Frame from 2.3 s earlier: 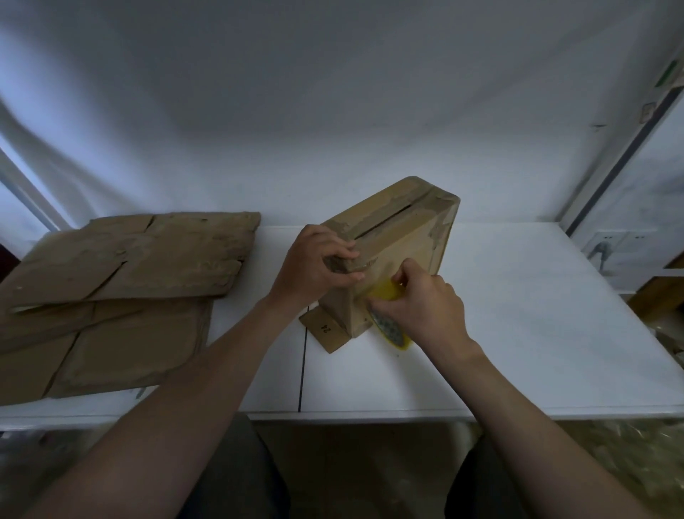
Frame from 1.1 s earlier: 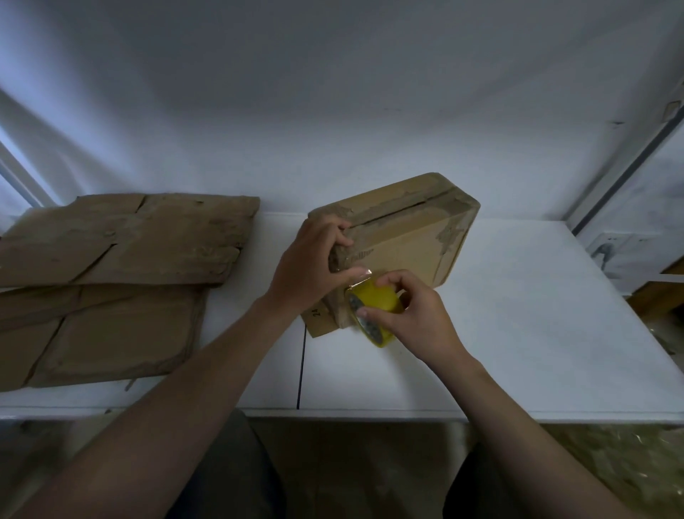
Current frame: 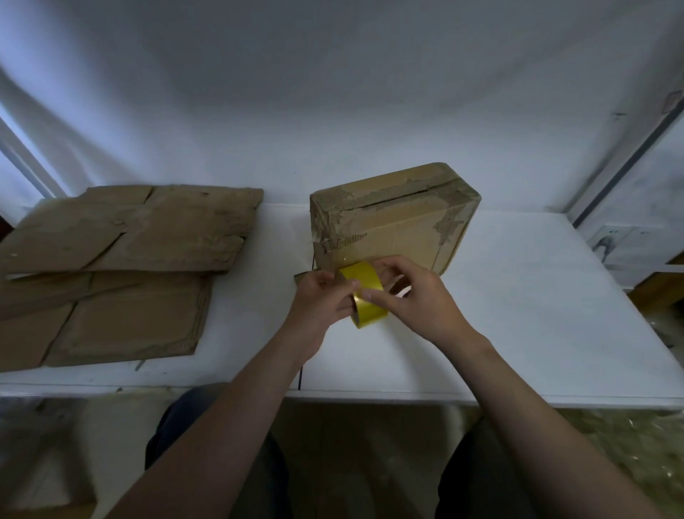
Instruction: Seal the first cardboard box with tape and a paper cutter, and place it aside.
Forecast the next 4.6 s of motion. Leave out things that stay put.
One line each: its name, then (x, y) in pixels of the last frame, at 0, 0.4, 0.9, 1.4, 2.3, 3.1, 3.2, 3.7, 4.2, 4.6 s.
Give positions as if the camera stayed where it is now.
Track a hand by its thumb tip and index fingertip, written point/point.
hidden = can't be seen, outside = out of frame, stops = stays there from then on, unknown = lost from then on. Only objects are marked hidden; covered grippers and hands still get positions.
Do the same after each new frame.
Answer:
yellow tape roll: (363, 293) (369, 295) (373, 297) (373, 302) (365, 319) (364, 314) (362, 313) (369, 316) (358, 324) (299, 254)
small white paper cutter: hidden (443, 336) (408, 261) (368, 256) (361, 266) (383, 267) (392, 267) (373, 267) (390, 264) (391, 257)
left hand: (357, 283)/(350, 286) (360, 281)/(350, 276) (366, 272)/(348, 273) (361, 276)/(361, 272) (354, 281)/(354, 282) (353, 277)/(355, 280) (352, 277)/(352, 279) (357, 279)/(357, 283) (351, 286)/(349, 287) (310, 215)/(282, 218)
right hand: (365, 292)/(372, 270) (443, 338)/(459, 337) (403, 267)/(409, 260) (363, 260)/(361, 258) (358, 276)/(357, 269) (388, 271)/(390, 260) (392, 270)/(399, 262) (372, 272)/(365, 267) (396, 268)/(396, 267) (391, 264)/(390, 260)

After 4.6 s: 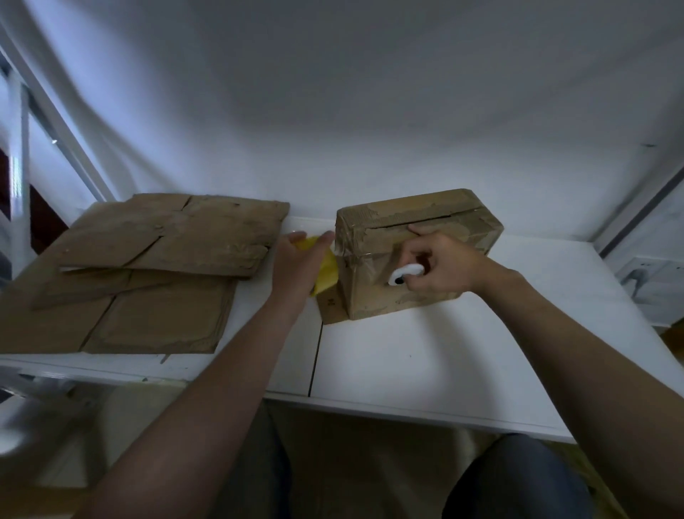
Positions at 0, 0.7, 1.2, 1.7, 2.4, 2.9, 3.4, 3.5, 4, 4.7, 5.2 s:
narrow cardboard box: (413, 242) (407, 256) (410, 247) (408, 246) (409, 244) (394, 243) (389, 250) (389, 250) (398, 254) (414, 263) (372, 265)
yellow tape roll: (318, 265) (334, 255) (334, 256) (333, 256) (336, 267) (314, 253) (335, 233) (334, 233) (338, 245) (346, 264) (318, 276)
small white paper cutter: (405, 274) (402, 238) (401, 215) (401, 216) (407, 214) (414, 214) (402, 213) (400, 215) (471, 264) (461, 345) (461, 345)
left hand: (331, 230)/(305, 231) (364, 226)/(328, 222) (363, 228)/(329, 221) (361, 226)/(329, 221) (352, 245)/(333, 240) (313, 224)/(308, 223) (363, 238)/(333, 213) (361, 239)/(332, 214) (362, 239)/(331, 219) (367, 242)/(337, 226) (319, 232)/(328, 218)
right hand: (405, 280)/(404, 276) (395, 208)/(392, 206) (365, 267)/(365, 226) (357, 255)/(369, 227) (354, 244)/(382, 237) (397, 260)/(393, 254) (427, 219)/(406, 208) (416, 215)/(396, 204) (475, 269)/(483, 272) (455, 294)/(458, 291) (359, 216)/(359, 200)

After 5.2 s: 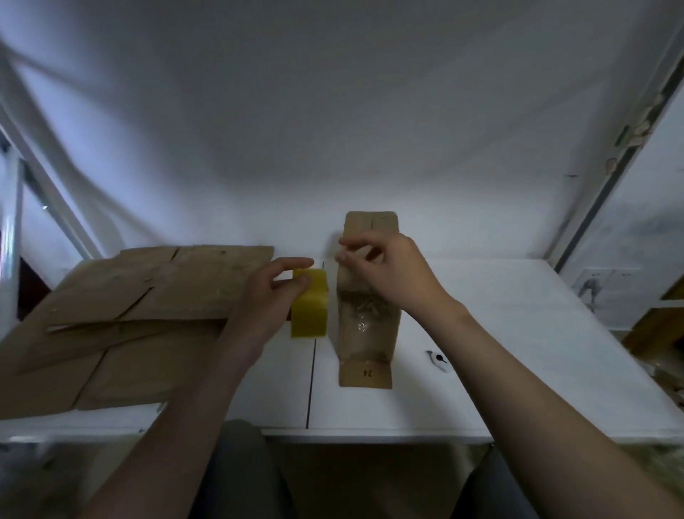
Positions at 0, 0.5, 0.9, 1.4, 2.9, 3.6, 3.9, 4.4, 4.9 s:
narrow cardboard box: (369, 294) (369, 294) (369, 294) (369, 294) (369, 294) (352, 286) (357, 284) (363, 286) (361, 233)
yellow tape roll: (309, 303) (336, 328) (346, 332) (347, 328) (316, 322) (304, 347) stops
left hand: (306, 268)/(312, 255) (330, 293)/(303, 251) (339, 296)/(331, 286) (336, 295)/(334, 293) (320, 309)/(314, 304) (309, 328)/(308, 321) (352, 276)/(341, 269) (355, 264)/(341, 256) (347, 232)/(339, 221)
right hand: (339, 252)/(338, 239) (335, 279)/(338, 287) (344, 285)/(344, 293) (349, 287)/(351, 288) (339, 308)/(369, 263) (367, 305)/(385, 278) (369, 319)/(392, 276) (374, 274)/(403, 266) (376, 237)/(397, 215)

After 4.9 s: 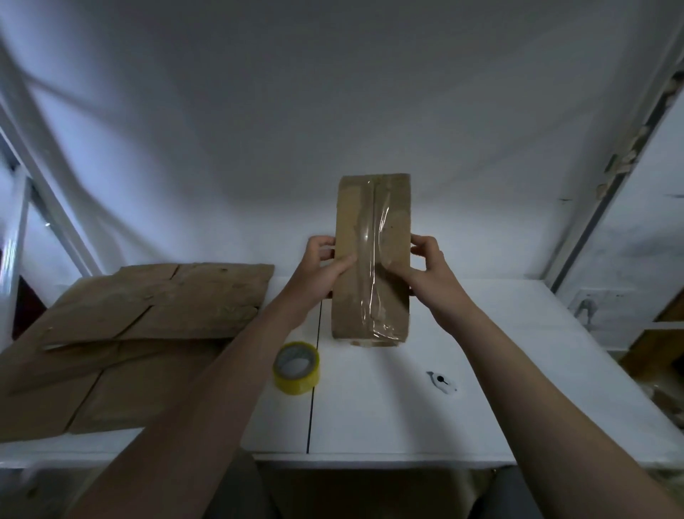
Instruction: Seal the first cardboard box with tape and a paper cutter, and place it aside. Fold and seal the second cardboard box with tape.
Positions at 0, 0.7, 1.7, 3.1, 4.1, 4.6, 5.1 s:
narrow cardboard box: (372, 259) (370, 278) (399, 288) (557, 275) (528, 274) stops
yellow tape roll: (296, 367) (296, 367) (296, 367) (296, 367) (286, 367) (331, 354) (365, 352)
left hand: (352, 254)/(343, 243) (318, 219)/(325, 234) (376, 292)/(376, 266) (533, 307)/(528, 275) (209, 352)/(219, 322) (209, 340)/(224, 319) (203, 326)/(204, 314)
right hand: (381, 259)/(400, 238) (420, 223)/(400, 250) (411, 297)/(430, 261) (567, 324)/(574, 317) (271, 375)/(276, 330) (332, 366)/(332, 330) (298, 340)/(307, 314)

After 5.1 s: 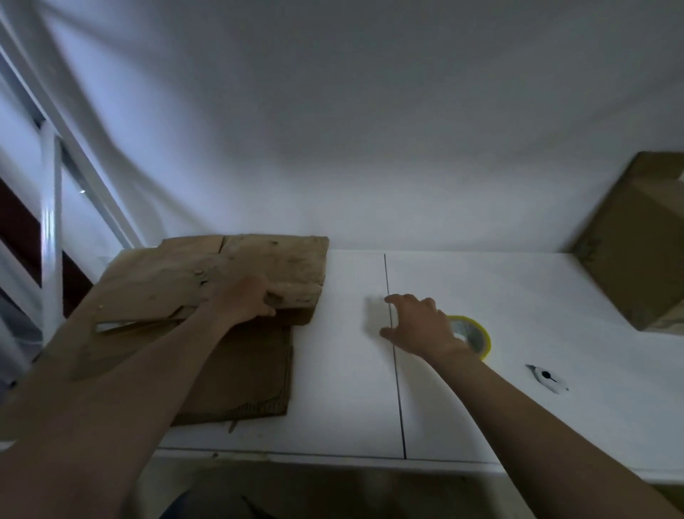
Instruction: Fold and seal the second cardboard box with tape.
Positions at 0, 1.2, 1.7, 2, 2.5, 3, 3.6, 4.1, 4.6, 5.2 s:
wide cardboard box with folding flaps: (214, 278) (325, 260) (334, 303) (337, 310) (331, 295) (317, 298) (332, 279) (322, 259) (326, 327) (365, 335)
left hand: (271, 311)/(269, 296) (213, 163)/(219, 153) (229, 230)/(224, 211) (243, 242)/(235, 219) (233, 244)/(229, 222) (221, 278)/(214, 258) (291, 255)/(260, 246) (285, 277)/(287, 234) (319, 296)/(321, 260) (338, 316)/(334, 282)
right hand: (381, 329)/(387, 297) (474, 216)/(438, 180) (390, 303)/(386, 232) (319, 365)/(326, 271) (311, 371)/(296, 280) (296, 313)/(308, 238) (416, 285)/(416, 270) (346, 300)/(366, 252) (371, 317)/(384, 287) (392, 312)/(398, 283)

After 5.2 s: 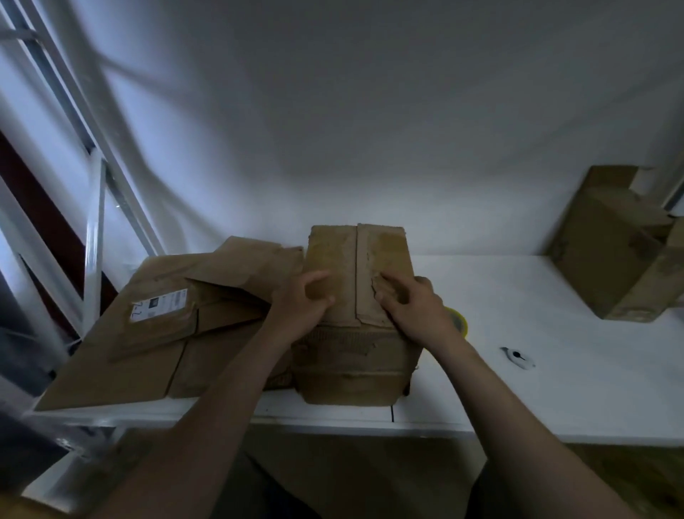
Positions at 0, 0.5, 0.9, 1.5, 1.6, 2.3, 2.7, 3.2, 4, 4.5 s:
yellow tape roll: (455, 324) (455, 324) (455, 324) (455, 324) (455, 324) (479, 331) (517, 290) (472, 292) (474, 306) (476, 314)
wide cardboard box with folding flaps: (356, 310) (352, 302) (386, 323) (380, 328) (384, 328) (391, 329) (418, 329) (411, 327) (418, 363) (427, 369)
left hand: (334, 293)/(331, 268) (334, 285)/(327, 269) (367, 292)/(360, 277) (363, 312)/(348, 296) (378, 300)/(370, 280) (391, 305)/(385, 297) (422, 325)/(412, 315) (401, 284)/(381, 265) (392, 349)/(350, 297) (397, 345)/(380, 312)
right hand: (376, 291)/(382, 270) (370, 279)/(372, 261) (405, 285)/(409, 280) (407, 311)/(401, 294) (441, 306)/(427, 293) (466, 346)/(459, 339) (488, 304)/(488, 298) (422, 343)/(447, 312) (450, 332)/(455, 316) (452, 330)/(459, 315)

